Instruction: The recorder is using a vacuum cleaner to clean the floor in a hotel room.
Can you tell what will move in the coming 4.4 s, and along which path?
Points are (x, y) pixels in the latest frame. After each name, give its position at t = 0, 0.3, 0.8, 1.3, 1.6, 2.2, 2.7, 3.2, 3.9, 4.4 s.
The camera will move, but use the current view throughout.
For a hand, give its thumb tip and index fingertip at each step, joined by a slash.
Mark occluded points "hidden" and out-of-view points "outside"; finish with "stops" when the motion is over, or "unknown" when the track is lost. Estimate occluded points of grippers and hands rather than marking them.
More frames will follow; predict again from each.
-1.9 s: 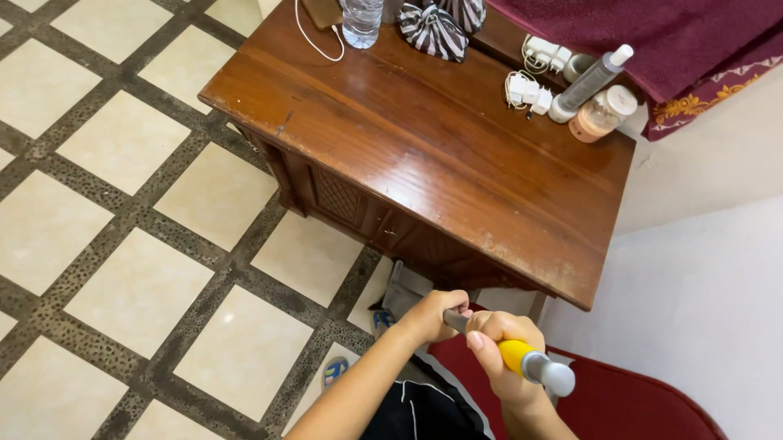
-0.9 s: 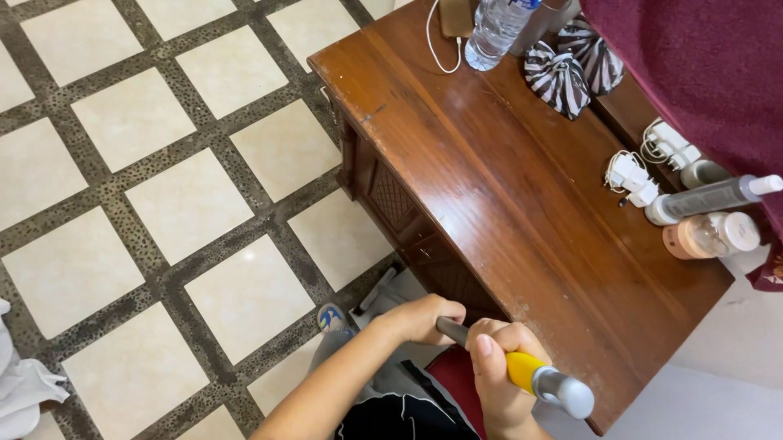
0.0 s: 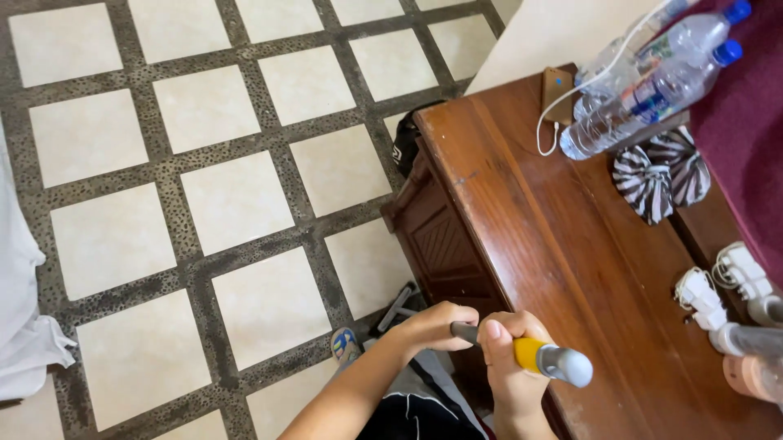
grey broom with yellow grip: (464, 331) (447, 266) (417, 298) (411, 291) (373, 305) (233, 426) outside outside outside outside
left hand: (475, 337)/(467, 332) (457, 265)/(447, 264) (419, 298)/(413, 290) (412, 266)/(401, 276) (380, 267)/(373, 275) (259, 366)/(254, 376) (211, 423)/(206, 428) outside outside (6, 399)/(6, 401)
right hand: (491, 325)/(498, 344) (491, 277)/(494, 292) (499, 300)/(508, 288) (449, 287)/(465, 279) (400, 356)/(418, 338) outside outside outside outside outside

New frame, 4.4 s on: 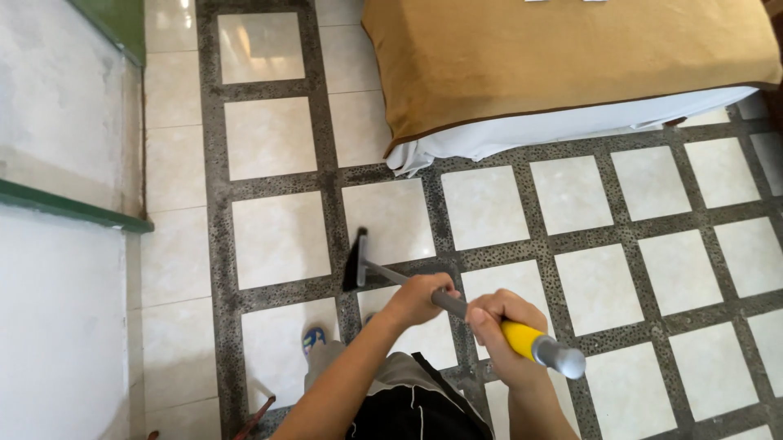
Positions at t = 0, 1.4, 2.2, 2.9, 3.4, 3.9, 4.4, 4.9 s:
grey broom with yellow grip: (448, 302) (443, 245) (498, 254) (600, 273) (581, 218) (649, 229) (643, 135) (707, 173)
left hand: (454, 294)/(450, 289) (435, 273)/(439, 260) (497, 280)/(491, 269) (587, 308)/(580, 300) (555, 233)/(551, 223) (623, 255)/(615, 246) (618, 166)/(606, 159) (684, 215)/(676, 210)
right hand: (475, 310)/(488, 329) (460, 249)/(480, 271) (507, 254)/(528, 278) (603, 252)/(624, 269) (636, 221)/(649, 241) (704, 220)/(714, 240) (706, 117)/(718, 134) (728, 137)/(748, 145)

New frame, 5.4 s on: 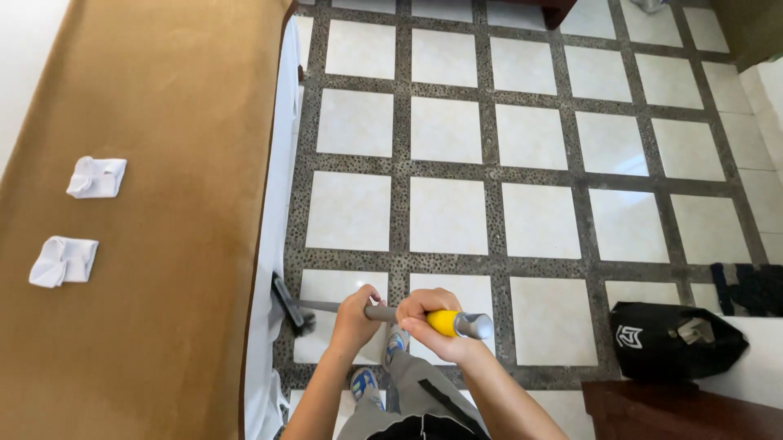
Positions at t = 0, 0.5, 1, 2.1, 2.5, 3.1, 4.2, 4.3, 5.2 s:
grey broom with yellow grip: (379, 313) (469, 261) (392, 234) (352, 111) (392, 76) (380, 46) outside outside outside
left hand: (386, 304)/(374, 303) (485, 264)/(478, 264) (392, 233)/(382, 235) (365, 136)/(356, 137) (414, 99)/(408, 92) (385, 76)/(379, 73) (412, 18)/(404, 17) (427, 16)/(420, 14) outside
right hand: (404, 325)/(422, 328) (451, 287)/(476, 294) (423, 240)/(444, 245) (354, 97)/(373, 103) (336, 75)/(352, 74) (390, 13)/(407, 17) outside outside outside

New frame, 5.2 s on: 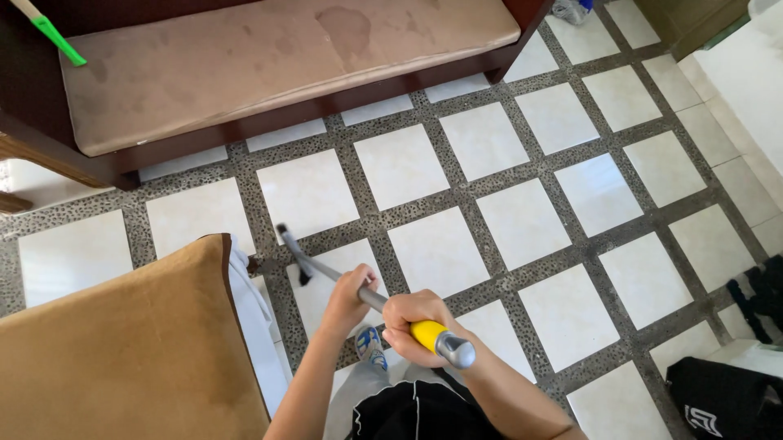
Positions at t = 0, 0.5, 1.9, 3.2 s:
grey broom with yellow grip: (372, 298) (390, 265) (310, 129) (367, 74)
left hand: (378, 280)/(370, 279) (414, 255)/(406, 253) (312, 146)/(308, 142) (369, 99)/(370, 98)
right hand: (391, 335)/(413, 334) (367, 326)/(392, 320) (328, 106)/(344, 106) (388, 39)/(387, 48)

